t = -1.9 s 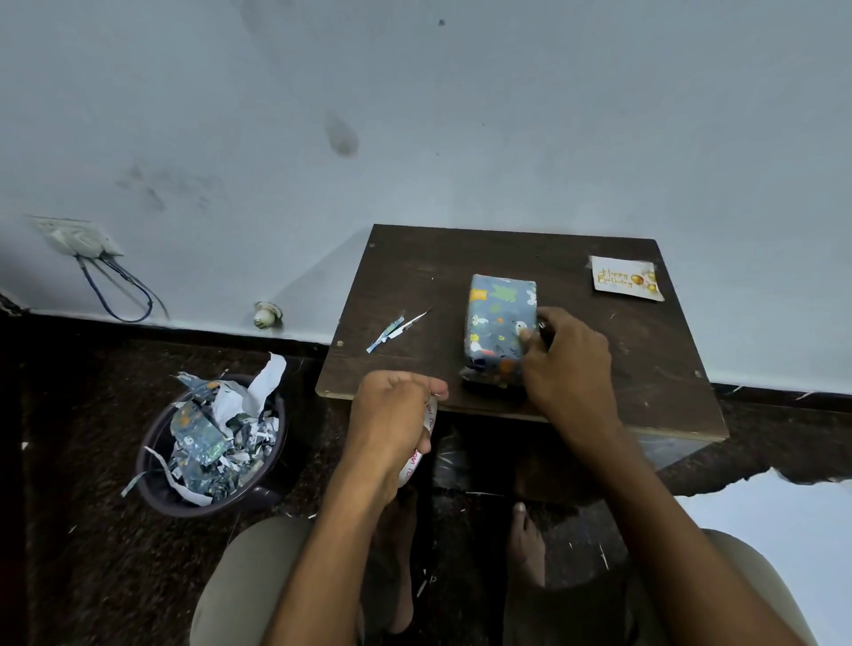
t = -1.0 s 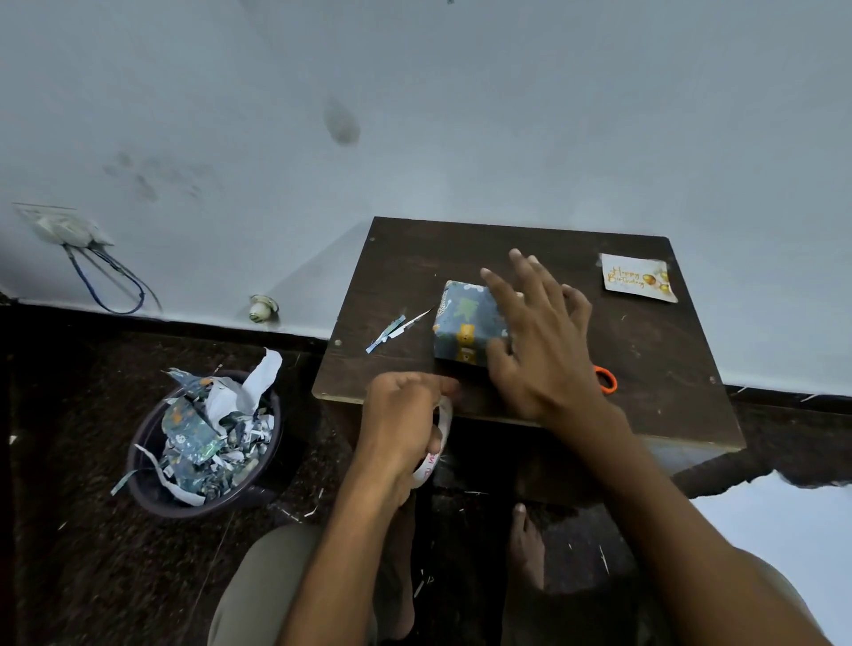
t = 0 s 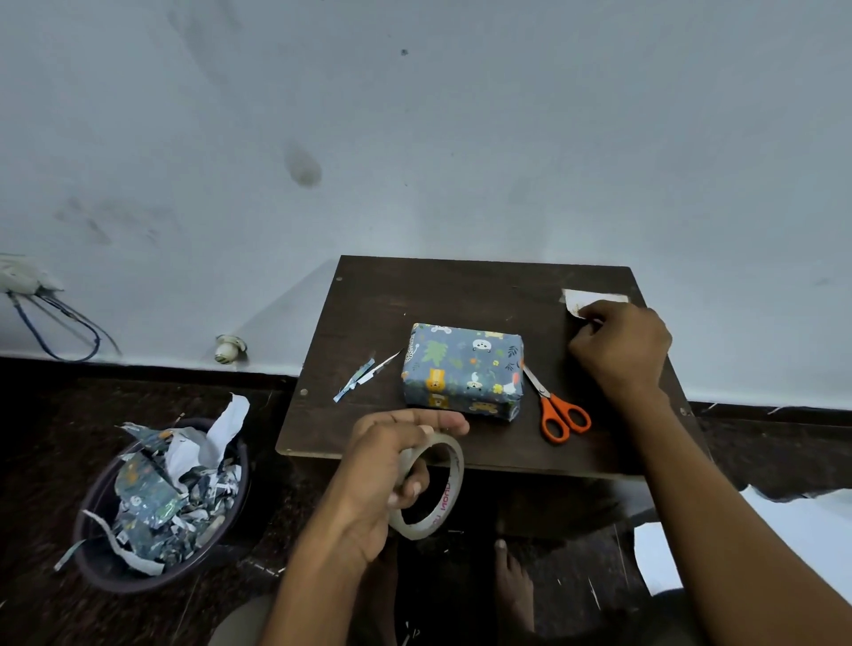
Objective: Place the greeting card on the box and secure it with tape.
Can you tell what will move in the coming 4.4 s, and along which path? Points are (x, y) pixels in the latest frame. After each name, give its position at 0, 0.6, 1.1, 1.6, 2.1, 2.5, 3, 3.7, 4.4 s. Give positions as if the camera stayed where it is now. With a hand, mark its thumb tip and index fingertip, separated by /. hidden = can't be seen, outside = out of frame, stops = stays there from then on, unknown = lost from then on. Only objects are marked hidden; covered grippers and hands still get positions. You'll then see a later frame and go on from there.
Happy Birthday greeting card: (595, 305) (419, 374) (450, 369) (469, 352) stops
roll of clear tape: (427, 485) (418, 476) (420, 466) (405, 463) (405, 463) (407, 462) (405, 459) (397, 383) (358, 294)
left hand: (424, 435)/(459, 428) (413, 383)/(426, 420) (423, 392)/(444, 408) (412, 394)/(435, 409) (411, 397)/(435, 409) (411, 401)/(438, 404) (407, 406)/(400, 393) (386, 385)/(393, 413) (403, 301)/(394, 293)
right hand: (595, 329)/(583, 310) (435, 431)/(418, 418) (481, 350)/(476, 335) (491, 345)/(495, 310) (488, 345)/(489, 308) (477, 328)/(472, 324) (429, 392)/(436, 393) (467, 348)/(468, 358) (528, 318)/(529, 333)

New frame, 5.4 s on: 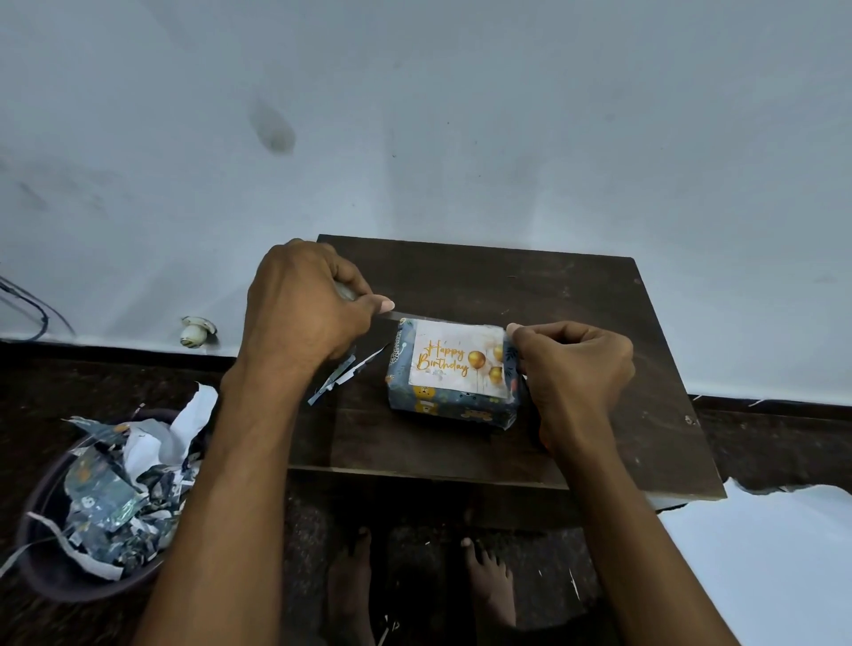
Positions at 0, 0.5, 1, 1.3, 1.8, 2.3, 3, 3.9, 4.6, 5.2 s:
roll of clear tape: (345, 292) hidden hidden hidden hidden hidden hidden (343, 308) (340, 314) (335, 316)
orange-handled scissors: (545, 421) (545, 421) (545, 421) (545, 421) (545, 421) (542, 407) (531, 412) (383, 396) (356, 379) (348, 376)
left hand: (395, 294)/(375, 296) (397, 301)/(379, 304) (397, 308)/(380, 309) (396, 310)/(380, 308) (394, 308)/(377, 310) (390, 306)/(373, 309) (388, 305)/(372, 312) (380, 307)/(366, 314) (377, 315)/(360, 324) (372, 315)/(357, 324)
right hand: (518, 320)/(520, 334) (516, 328)/(520, 335) (511, 330)/(531, 335) (513, 345)/(523, 335) (573, 380)/(562, 380) (543, 430)/(561, 406) (532, 433)/(564, 424) (389, 400)/(370, 412) (356, 371)/(353, 400) (348, 360)/(345, 396)

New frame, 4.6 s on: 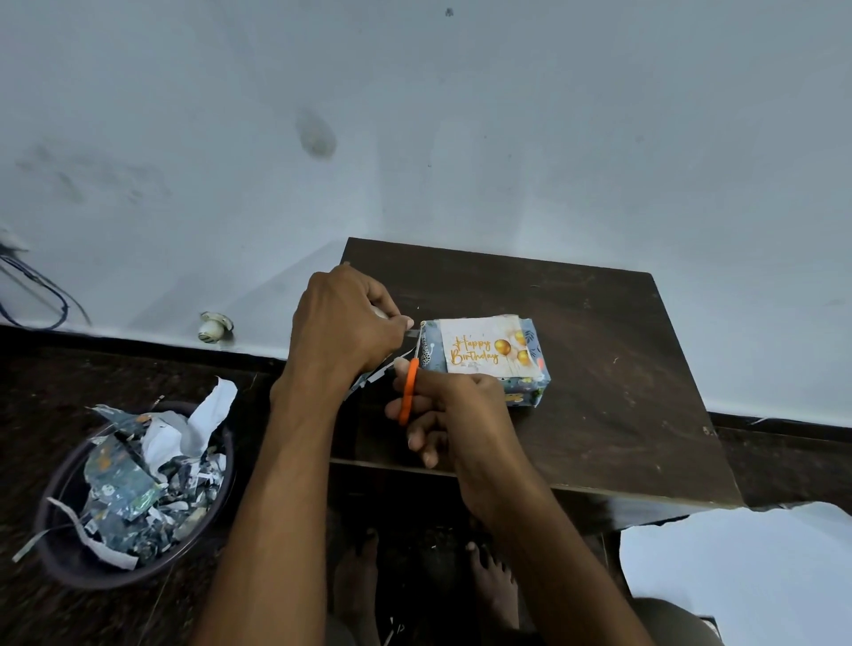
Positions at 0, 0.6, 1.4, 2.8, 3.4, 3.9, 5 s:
roll of clear tape: (378, 313) (374, 315) (341, 327) (431, 313) (441, 313) (438, 311) (463, 328)
orange-handled scissors: (411, 373) (405, 369) (398, 383) (423, 437) stops
left hand: (412, 316)/(398, 324) (407, 316)/(395, 323) (378, 299)/(363, 307) (453, 328)/(442, 301) (465, 331)/(450, 307) (469, 331)/(455, 304) (465, 332)/(467, 319)
right hand: (398, 368)/(393, 395) (391, 357)/(386, 391) (384, 389)/(383, 403) (469, 313)/(474, 302) (472, 313)/(472, 312) (483, 305)/(480, 309) (501, 308)/(496, 320)

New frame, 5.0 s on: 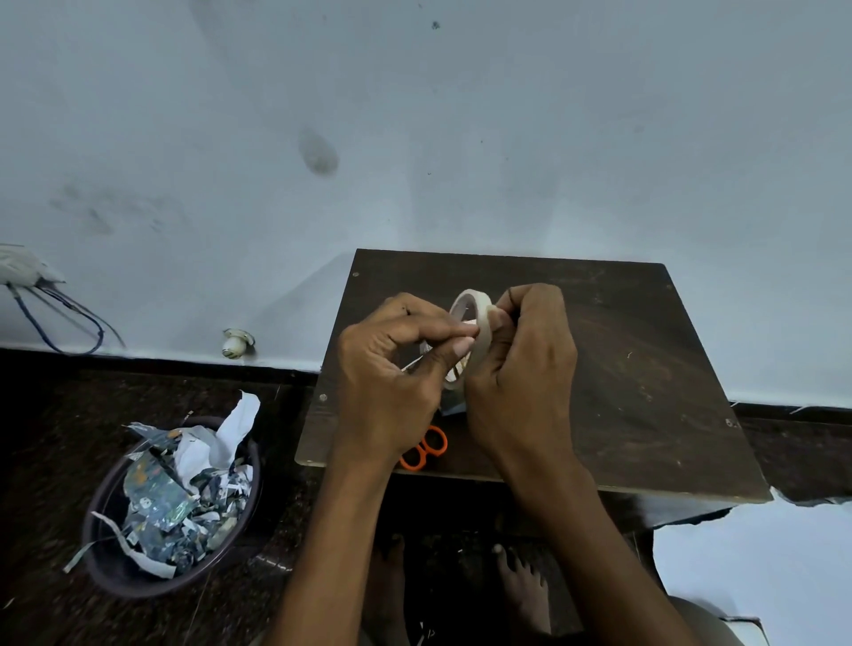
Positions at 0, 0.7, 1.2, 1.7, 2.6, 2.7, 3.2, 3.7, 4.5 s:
roll of clear tape: (465, 333) (459, 334) (421, 328) (404, 324) (412, 346) (411, 349) (385, 348) (403, 357) (402, 359)
left hand: (467, 337)/(467, 324) (470, 356)/(486, 332) (446, 320)/(448, 328) (438, 321)/(435, 344) (439, 334)/(436, 354) (443, 339)/(441, 353) (418, 331)/(405, 357) (435, 336)/(430, 353) (455, 339)/(426, 368)
right hand: (501, 311)/(496, 323) (513, 315)/(505, 320) (476, 322)/(474, 334) (453, 327)/(471, 304) (482, 329)/(526, 311) (486, 332)/(529, 312) (548, 327)/(593, 304) (555, 336)/(593, 314) (567, 344)/(595, 332)

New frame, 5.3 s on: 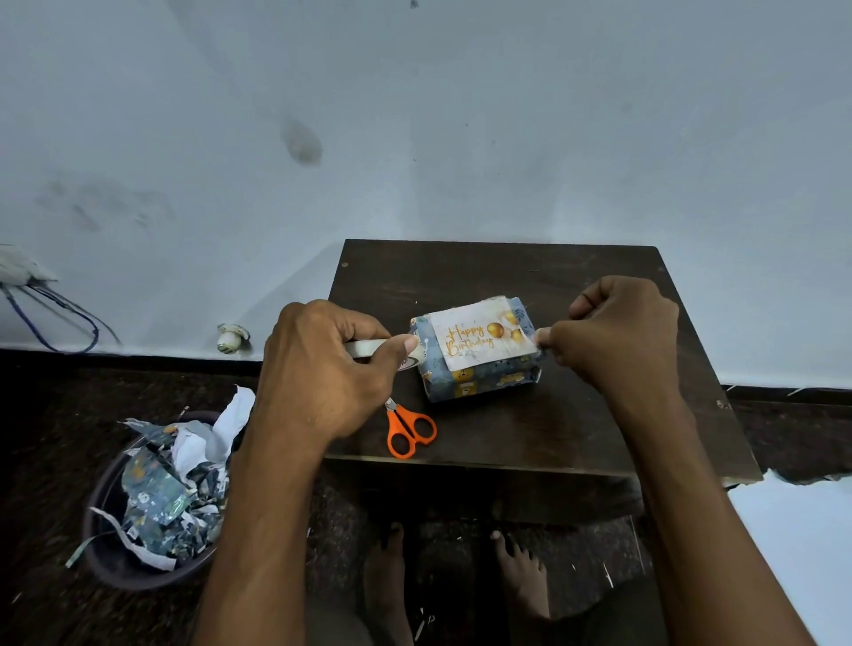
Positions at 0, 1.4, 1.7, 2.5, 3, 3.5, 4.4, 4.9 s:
roll of clear tape: (378, 350) (375, 360) (377, 359) (360, 387) (358, 385) hidden hidden hidden
orange-handled scissors: (403, 421) (403, 421) (403, 421) (403, 421) (403, 421) (403, 421) (426, 431) (439, 436)
left hand: (413, 329)/(402, 355) (410, 344)/(395, 365) (413, 341)/(396, 363) (398, 355)/(368, 380) (381, 362)/(359, 390) (358, 367)/(343, 382) (357, 370)/(346, 380) (359, 372)/(349, 387)
right hand: (546, 333)/(571, 321) (576, 336)/(574, 329) (481, 343)/(472, 326) (459, 387)/(449, 365) (456, 401)/(447, 371) (448, 413)/(447, 355) (429, 471)/(450, 414) (445, 467)/(446, 424)

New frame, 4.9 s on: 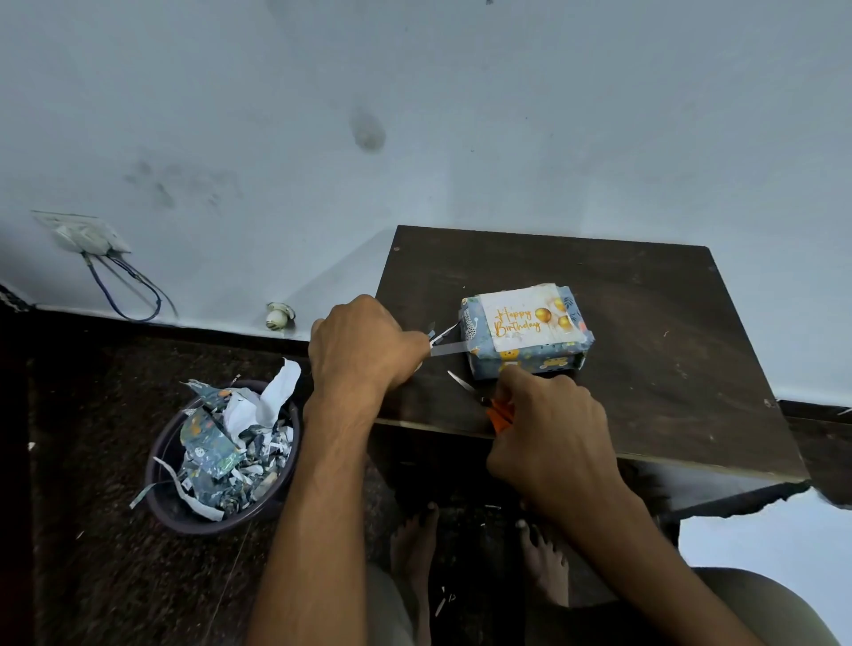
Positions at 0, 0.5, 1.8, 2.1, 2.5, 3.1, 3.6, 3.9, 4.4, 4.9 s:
orange-handled scissors: (490, 404) (482, 401) (479, 383) (486, 388) (454, 405) (446, 381) stops
left hand: (415, 342)/(405, 356) (418, 337)/(405, 356) (418, 345)/(433, 349) (399, 344)/(412, 346) (396, 329)/(406, 332) (394, 327)/(405, 329) (390, 327)/(403, 332) (388, 330)/(405, 331) (394, 326)/(410, 331) (398, 326)/(415, 332)
right hand: (491, 435)/(494, 396) (469, 428)/(468, 410) (470, 401)/(462, 398) (479, 406)/(474, 404) (455, 435)/(457, 403) (458, 391)/(460, 399) (465, 360)/(470, 349) (466, 361)/(473, 368) (497, 321)/(557, 274) (477, 363)/(549, 274)

